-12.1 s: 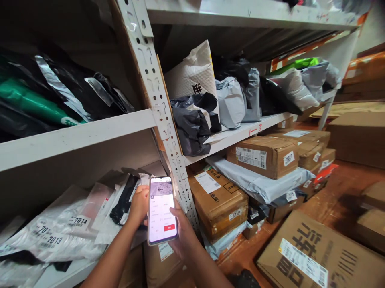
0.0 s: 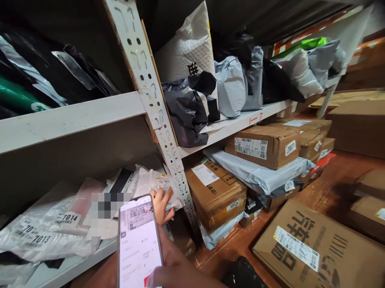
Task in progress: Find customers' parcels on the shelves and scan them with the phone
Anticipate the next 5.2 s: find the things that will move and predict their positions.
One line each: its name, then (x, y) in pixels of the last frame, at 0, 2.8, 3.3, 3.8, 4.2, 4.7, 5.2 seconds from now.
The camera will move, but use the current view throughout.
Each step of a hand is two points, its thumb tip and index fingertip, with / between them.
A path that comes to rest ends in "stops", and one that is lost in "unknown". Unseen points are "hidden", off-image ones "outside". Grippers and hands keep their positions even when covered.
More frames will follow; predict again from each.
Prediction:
smartphone: (140, 244) (161, 215) (153, 229) (137, 253) (134, 257) (132, 260) (146, 273)
right hand: (147, 287)/(138, 225) (168, 245)/(163, 196) (163, 264)/(156, 201) outside/(135, 229) outside/(132, 235) outside/(131, 239) (159, 278)/(147, 233)

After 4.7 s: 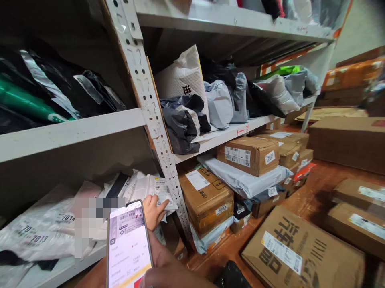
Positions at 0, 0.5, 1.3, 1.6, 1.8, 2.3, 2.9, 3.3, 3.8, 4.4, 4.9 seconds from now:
smartphone: (129, 250) (141, 261) (185, 260) outside outside outside outside outside outside outside outside
left hand: (163, 208)/(168, 200) (170, 209)/(168, 199) (157, 202)/(160, 197) outside outside outside outside outside outside outside outside
right hand: outside/(128, 233) (151, 264)/(143, 229) (188, 259)/(187, 239) outside/(167, 271) outside outside outside outside outside outside outside

